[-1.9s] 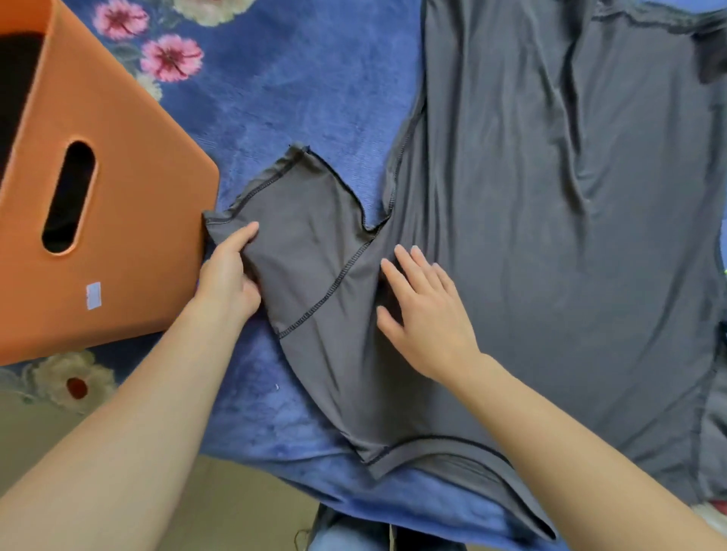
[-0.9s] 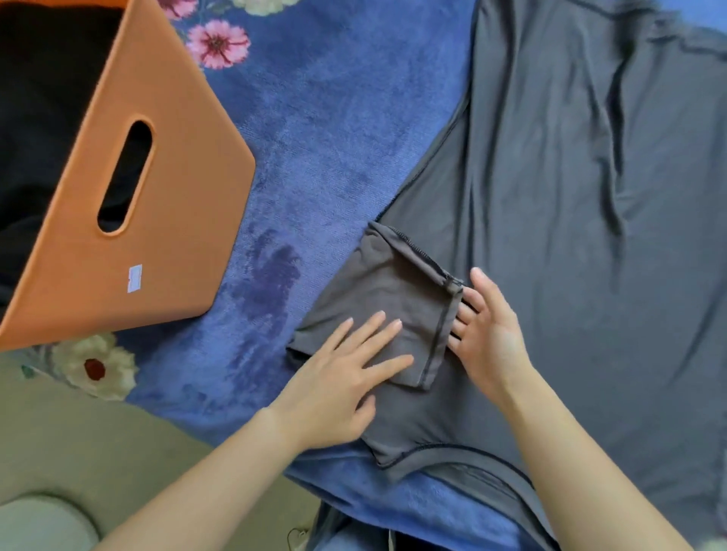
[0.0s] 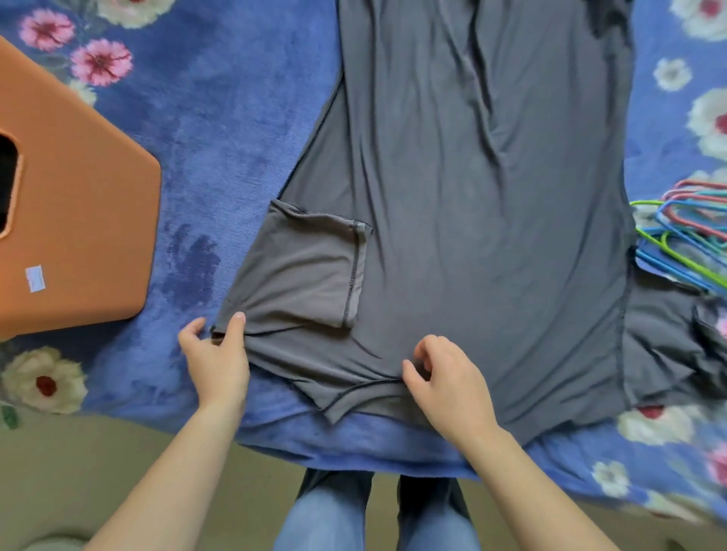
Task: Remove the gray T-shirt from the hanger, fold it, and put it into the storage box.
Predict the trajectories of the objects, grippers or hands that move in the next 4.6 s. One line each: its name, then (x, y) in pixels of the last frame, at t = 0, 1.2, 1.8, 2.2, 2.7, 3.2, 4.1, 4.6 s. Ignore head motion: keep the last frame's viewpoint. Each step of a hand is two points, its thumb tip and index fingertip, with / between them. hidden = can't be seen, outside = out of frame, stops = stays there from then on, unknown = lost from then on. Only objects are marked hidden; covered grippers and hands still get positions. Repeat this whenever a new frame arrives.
gray T-shirt: (477, 199) (453, 204) (470, 206) (446, 204) (438, 207) (438, 207) (457, 186) (459, 193)
left hand: (243, 313)/(219, 322) (590, 412)/(620, 375) (610, 351)/(609, 346) (550, 341)/(545, 323) (451, 265)/(468, 248) outside outside (407, 10)/outside
right hand: (406, 359)/(424, 366) outside outside (598, 353)/(591, 326) (550, 262)/(554, 234) (601, 52)/(615, 39) outside (602, 43)/(638, 20)

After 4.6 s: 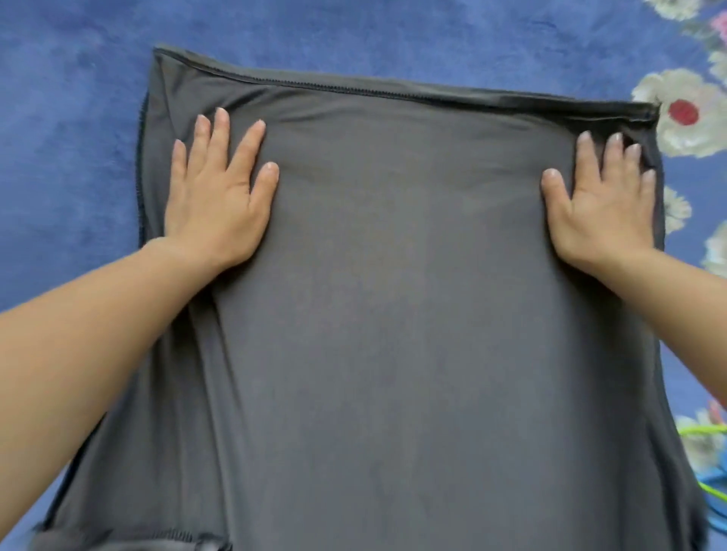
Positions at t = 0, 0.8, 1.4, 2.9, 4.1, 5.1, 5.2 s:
gray T-shirt: (398, 392) (395, 443) (386, 435) (386, 419) (385, 399) (377, 406) (374, 426)
left hand: (268, 166)/(251, 122) outside outside (234, 328)/(205, 260) (72, 242)/(62, 236) outside outside
right hand: (553, 173)/(592, 136) outside outside (551, 345)/(567, 281) (596, 271)/(604, 248) outside outside

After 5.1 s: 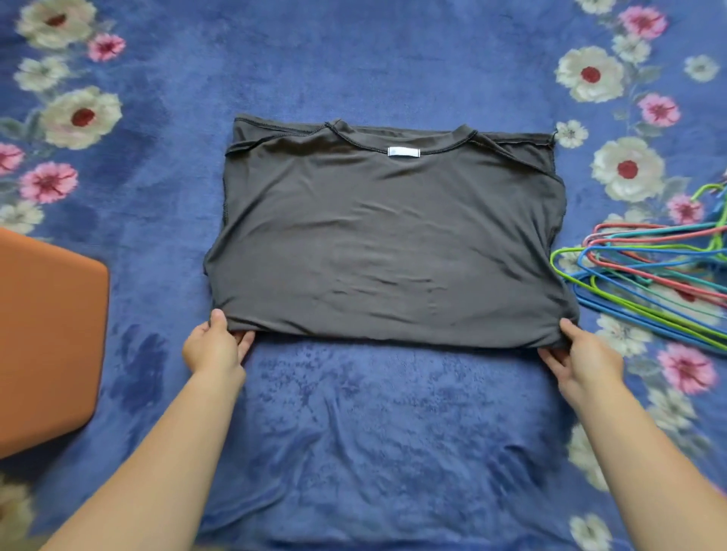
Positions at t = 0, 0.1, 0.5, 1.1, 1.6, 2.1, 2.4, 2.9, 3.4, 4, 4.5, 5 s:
gray T-shirt: (392, 239) (391, 240) (368, 347) (353, 350) (347, 351) (270, 362) (269, 352) (274, 346) (284, 384) (270, 309) (279, 310) (281, 327)
left hand: (218, 308)/(225, 310) (199, 316)/(210, 317) (175, 446)/(165, 449) (544, 478)/(534, 402) (462, 412)/(488, 403) (211, 464)/(203, 429) (203, 436)/(193, 432) (183, 387)/(177, 388) (214, 454)/(197, 439) (166, 273)/(176, 279) (198, 314)/(201, 339) (229, 302)/(235, 316)
right hand: (557, 320)/(563, 318) (571, 334)/(584, 331) (552, 464)/(555, 459) (516, 294)/(542, 301) (499, 271)/(518, 263) (209, 269)/(223, 227) (237, 306)/(242, 291) (328, 406)/(354, 426) (335, 481)/(370, 479) (382, 284)/(372, 294) (360, 282)/(371, 322) (336, 314)/(343, 315)

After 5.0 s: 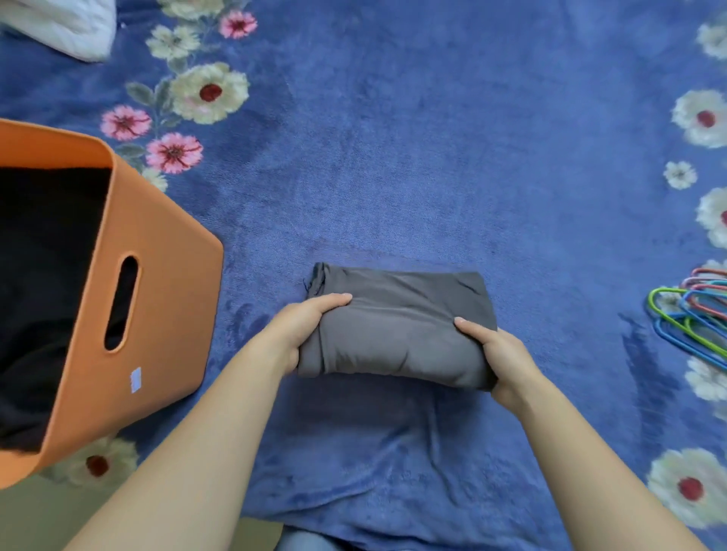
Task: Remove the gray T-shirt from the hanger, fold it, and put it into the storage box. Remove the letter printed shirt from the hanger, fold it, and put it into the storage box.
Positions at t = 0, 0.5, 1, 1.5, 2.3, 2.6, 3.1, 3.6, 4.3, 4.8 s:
gray T-shirt: (398, 326) (268, 404) outside outside (24, 292) (10, 284) (10, 284) hidden hidden hidden
left hand: (354, 296)/(345, 308) (59, 420)/(113, 364) outside outside (90, 377)/outside (11, 363)/outside unknown
right hand: (451, 321)/(452, 322) (455, 324)/(479, 354) outside outside outside (24, 327)/(27, 206) unknown

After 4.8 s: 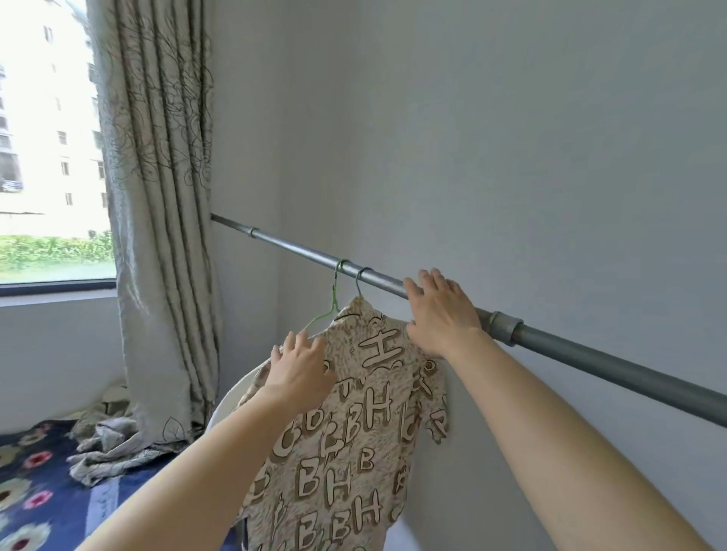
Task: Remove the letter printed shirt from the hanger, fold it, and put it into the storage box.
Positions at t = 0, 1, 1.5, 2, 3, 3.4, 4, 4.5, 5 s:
beige letter-printed shirt: (346, 437) (290, 456) outside outside outside outside outside outside outside
light blue wire hanger: (360, 292) (305, 285) (163, 337) outside outside outside outside outside outside
left hand: (332, 368)/(321, 338) (267, 357)/(255, 385) outside unknown
right hand: (411, 315)/(407, 278) (357, 322)/(366, 320) (44, 436)/(51, 434) unknown

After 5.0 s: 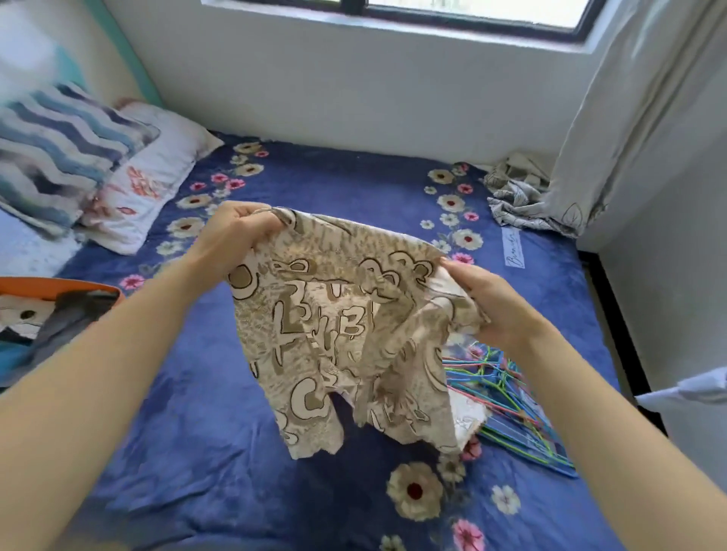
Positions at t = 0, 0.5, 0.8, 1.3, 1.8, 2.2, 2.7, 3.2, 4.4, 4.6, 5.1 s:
beige letter-printed shirt: (352, 324) (197, 253) (237, 231) (224, 149) (294, 319) (316, 350) (311, 359) (293, 349) (304, 326) (300, 333) (295, 344)
left hand: (287, 220)/(271, 240) (109, 133)/(133, 132) (117, 67)/(129, 72) (90, 109)/(58, 88) (180, 387)/(192, 365) (222, 415)/(211, 408) (207, 453)/(204, 430) (276, 393)/(296, 410) (347, 337)/(348, 340) (330, 343)/(329, 345) (321, 363)/(329, 373)
right hand: (434, 264)/(418, 271) (384, 200)/(395, 188) (395, 114)/(395, 128) (396, 146)/(394, 146) (370, 420)/(360, 406) (378, 459)/(373, 448) (364, 482)/(383, 494) (278, 413)/(268, 399) (367, 254)/(360, 258) (368, 288)/(367, 288) (412, 344)/(407, 340)

